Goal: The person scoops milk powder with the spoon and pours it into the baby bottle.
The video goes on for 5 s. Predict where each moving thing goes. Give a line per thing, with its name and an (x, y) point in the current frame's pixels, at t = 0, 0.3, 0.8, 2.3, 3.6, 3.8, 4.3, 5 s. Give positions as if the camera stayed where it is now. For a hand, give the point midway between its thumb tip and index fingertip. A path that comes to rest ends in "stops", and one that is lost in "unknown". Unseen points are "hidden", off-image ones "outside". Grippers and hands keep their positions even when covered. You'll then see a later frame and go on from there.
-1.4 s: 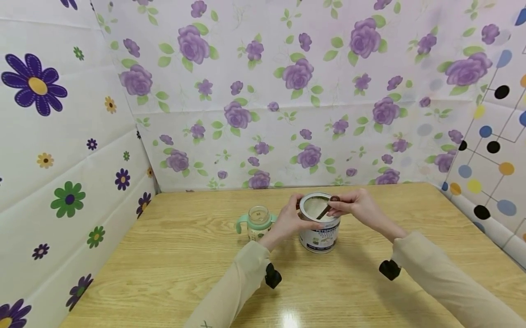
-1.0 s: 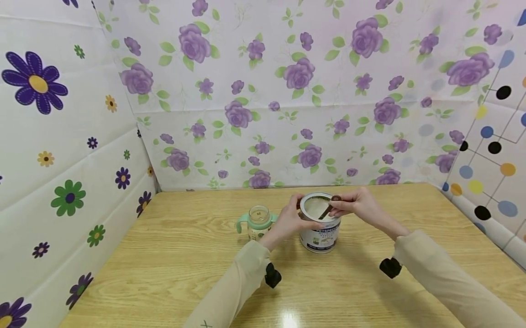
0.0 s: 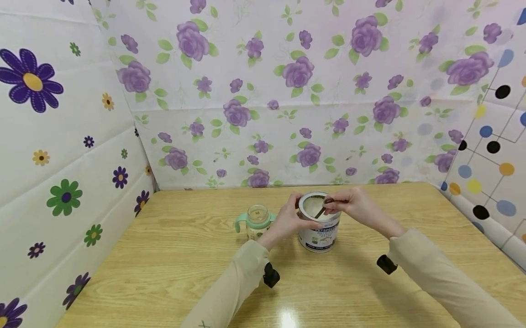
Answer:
brown long-handled spoon: (322, 210) (324, 211) (326, 210) (330, 207) (332, 198) (334, 197) (333, 194) (321, 187)
left hand: (310, 208) (310, 209) (310, 209) (310, 209) (310, 209) (310, 208) (306, 204) (282, 187)
right hand: (322, 203) (320, 205) (322, 204) (338, 194) (346, 187) (348, 187) (349, 184) (337, 177)

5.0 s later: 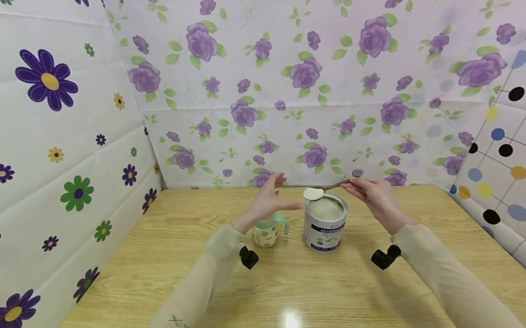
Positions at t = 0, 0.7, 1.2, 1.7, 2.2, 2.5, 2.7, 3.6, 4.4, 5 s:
brown long-handled spoon: (327, 188) (305, 187) (293, 189) (287, 192) (283, 194) (282, 194) (280, 194) (275, 197) stops
left hand: (288, 188) (264, 197) (259, 207) (259, 213) (263, 215) stops
right hand: (344, 178) (319, 176) (306, 177) (299, 180) (295, 180) (292, 181) (291, 182) (280, 185) (276, 185) (274, 188)

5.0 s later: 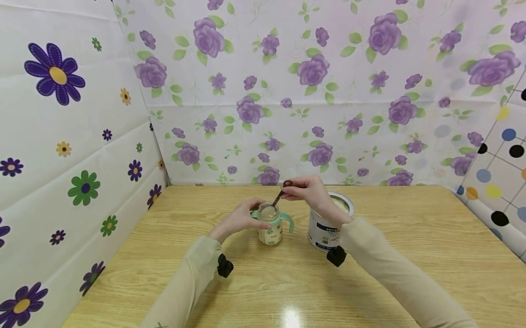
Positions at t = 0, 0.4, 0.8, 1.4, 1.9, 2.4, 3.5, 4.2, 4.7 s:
brown long-handled spoon: (278, 198) (280, 198) (281, 198) (284, 192) (293, 186) (322, 179) (341, 201) (339, 204) (336, 205)
right hand: (280, 187) (283, 188) (285, 188) (292, 179) (303, 174) (331, 167) (340, 186) (336, 190) (335, 192)

